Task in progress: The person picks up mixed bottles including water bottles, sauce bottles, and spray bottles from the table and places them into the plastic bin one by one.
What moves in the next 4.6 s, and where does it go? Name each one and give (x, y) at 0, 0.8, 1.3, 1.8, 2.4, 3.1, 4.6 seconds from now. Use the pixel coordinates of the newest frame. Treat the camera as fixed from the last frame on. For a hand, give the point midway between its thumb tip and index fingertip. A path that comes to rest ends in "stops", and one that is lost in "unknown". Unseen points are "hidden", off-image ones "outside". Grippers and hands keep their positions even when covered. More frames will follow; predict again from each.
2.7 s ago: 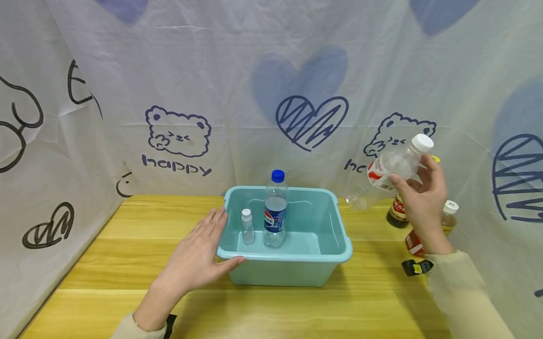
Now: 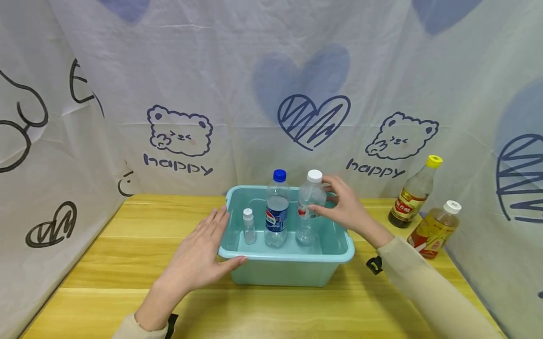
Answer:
right hand: (308, 193) (306, 199) (310, 195) (322, 190) (364, 186) (428, 199) (435, 213)

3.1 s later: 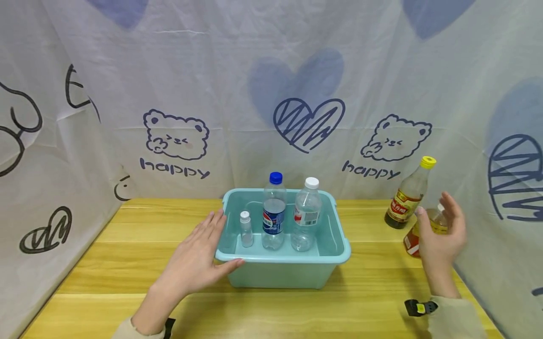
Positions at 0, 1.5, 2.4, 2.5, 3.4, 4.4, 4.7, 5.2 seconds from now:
amber tea bottle with red and yellow label: (428, 229) (428, 231) (426, 227) (425, 225) (408, 209) (379, 198) (364, 202) (334, 211)
right hand: (423, 199) (430, 214) (431, 212) (430, 210) (416, 196) (392, 188) (377, 190) (347, 198)

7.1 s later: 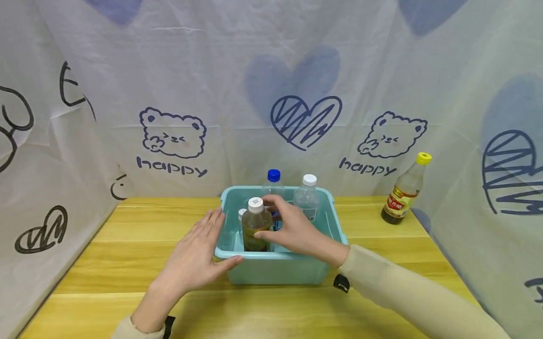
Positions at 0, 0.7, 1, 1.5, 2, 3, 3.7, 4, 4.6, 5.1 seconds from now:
amber tea bottle with red and yellow label: (257, 229) (249, 236) (248, 239) stops
right hand: (257, 214) (248, 223) (248, 225) (245, 223) (246, 221) (287, 208) (331, 196) (352, 190) (392, 181) (410, 175)

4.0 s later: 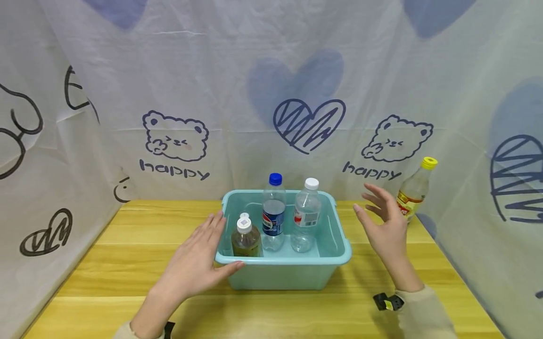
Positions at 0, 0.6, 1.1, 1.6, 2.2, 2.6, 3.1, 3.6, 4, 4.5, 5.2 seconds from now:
sauce bottle with yellow cap: (412, 192) (412, 192) (412, 192) (412, 192) (410, 193) (410, 192) (412, 197) (414, 198) (415, 194) (414, 192) (402, 182)
right hand: (355, 195) (396, 186) (415, 179) (417, 179) (408, 181) (407, 181) (408, 185) (411, 188) (411, 185) (411, 182) (401, 174)

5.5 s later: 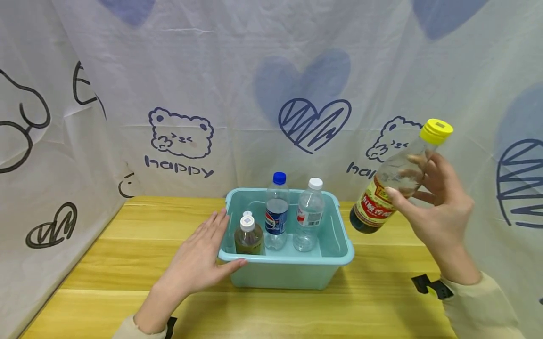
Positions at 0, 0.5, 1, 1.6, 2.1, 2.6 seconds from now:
sauce bottle with yellow cap: (398, 177) (362, 182) (330, 197) (311, 209) (299, 223) (296, 230)
right hand: (396, 171) (365, 175) (332, 186) (309, 198) (296, 211) (292, 219)

